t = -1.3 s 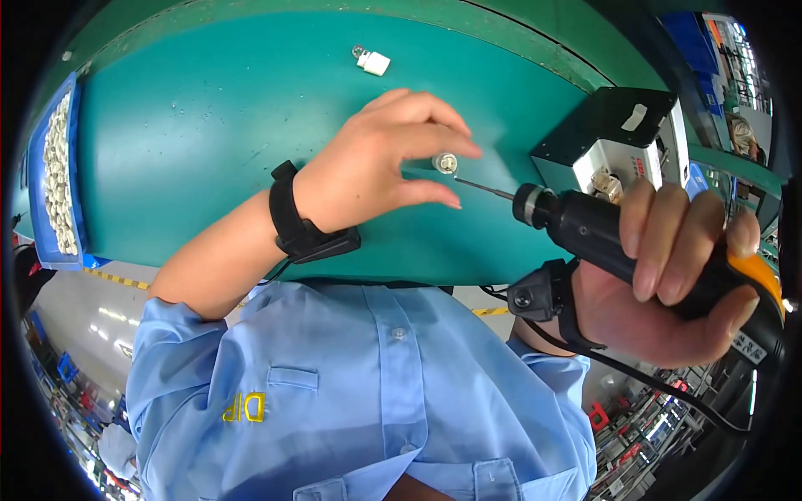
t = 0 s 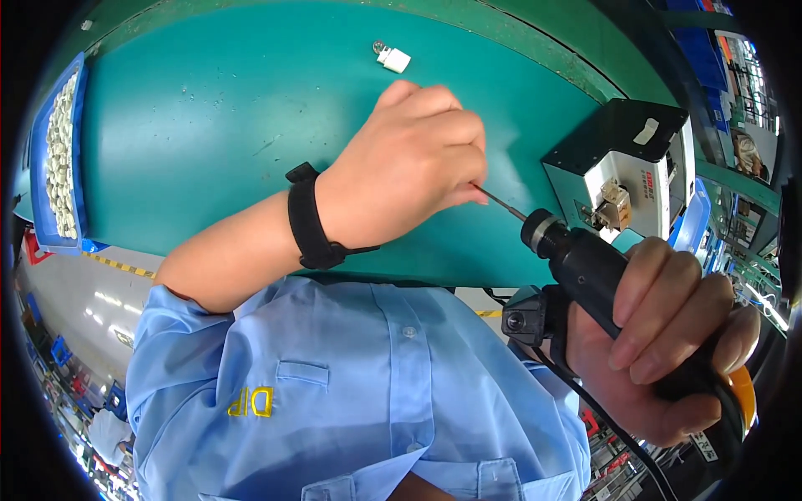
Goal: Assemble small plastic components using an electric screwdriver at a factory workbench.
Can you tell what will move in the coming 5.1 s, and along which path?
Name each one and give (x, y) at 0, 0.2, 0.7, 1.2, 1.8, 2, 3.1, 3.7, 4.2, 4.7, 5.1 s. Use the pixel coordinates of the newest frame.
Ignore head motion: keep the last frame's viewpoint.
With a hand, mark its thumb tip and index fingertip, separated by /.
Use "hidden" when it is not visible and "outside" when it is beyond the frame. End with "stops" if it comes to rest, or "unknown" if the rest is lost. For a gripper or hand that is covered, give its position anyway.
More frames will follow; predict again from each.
black and orange electric screwdriver: (627, 307) (629, 286) (614, 245) (581, 235) (693, 313) (669, 315) (653, 255) (619, 241) (608, 233) (655, 304) (654, 311)
small white plastic component with metal insert: hidden hidden (457, 173) (459, 175) (463, 167) (439, 168) (454, 169) (463, 176) (464, 174) outside outside
left hand: (462, 202)/(472, 185) (473, 194)/(478, 167) (457, 187)/(461, 170) (456, 186)/(461, 172) (463, 177)/(478, 163) (439, 176)/(453, 164) (452, 178)/(469, 160) (458, 185)/(469, 171) (459, 186)/(470, 173) outside outside
right hand: (685, 445)/(728, 358) (686, 439)/(729, 348) (700, 318)/(694, 230) (659, 317)/(640, 219) (734, 387)/(753, 334) (707, 375)/(725, 330) (726, 282)/(714, 240) (691, 288)/(668, 217) (649, 272)/(629, 181) (693, 338)/(700, 292) (682, 318)/(692, 282)

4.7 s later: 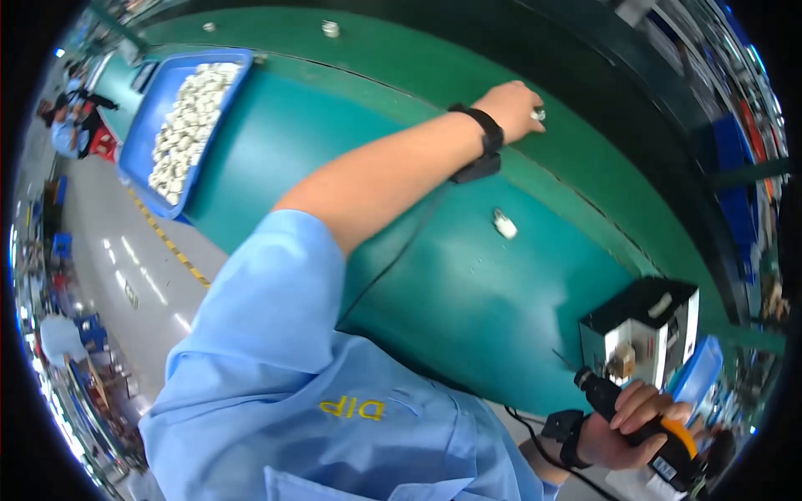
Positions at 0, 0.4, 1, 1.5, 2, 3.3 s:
black and orange electric screwdriver: (633, 423) (633, 434) (659, 436) (673, 416) (644, 393) (661, 432)
small white plastic component with metal insert: (331, 29) (352, 25) (517, 313) (514, 314) (531, 321) (535, 315)
left hand: (540, 125)/(536, 106) (366, 27)/(338, 16) (499, 317)/(521, 305) (506, 320)/(523, 304) (524, 328)/(533, 316) (530, 331)/(547, 313)
right hand: (658, 447)/(670, 416) (654, 439)/(668, 414) (682, 469)/(697, 432) (682, 439)/(680, 426) (692, 405)/(692, 375) (688, 474)/(720, 425)

